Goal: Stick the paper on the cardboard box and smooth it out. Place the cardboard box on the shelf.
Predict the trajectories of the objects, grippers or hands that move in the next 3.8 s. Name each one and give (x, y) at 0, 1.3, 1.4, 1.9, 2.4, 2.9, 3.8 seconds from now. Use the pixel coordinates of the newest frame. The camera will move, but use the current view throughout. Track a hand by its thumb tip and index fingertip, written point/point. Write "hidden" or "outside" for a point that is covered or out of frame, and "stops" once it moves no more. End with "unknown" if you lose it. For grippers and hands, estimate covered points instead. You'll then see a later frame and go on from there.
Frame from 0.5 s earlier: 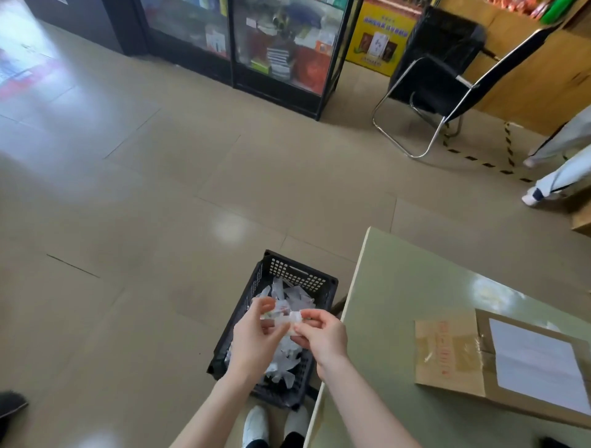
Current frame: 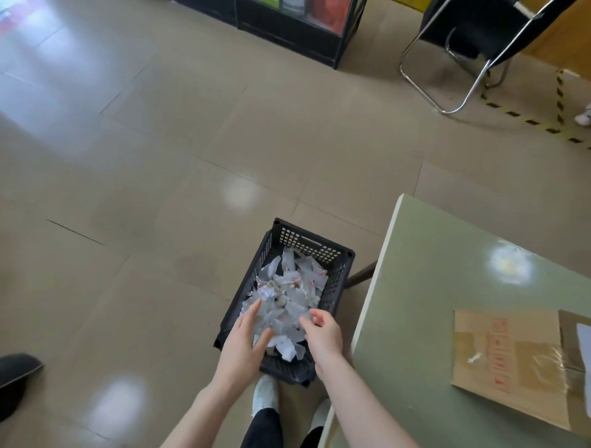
cardboard box with white label: (536, 368) (538, 357) (537, 356) outside hidden hidden hidden
left hand: (270, 326)/(261, 297) outside/(560, 338) outside/(563, 342) outside unknown
right hand: (302, 316)/(307, 310) outside outside outside unknown

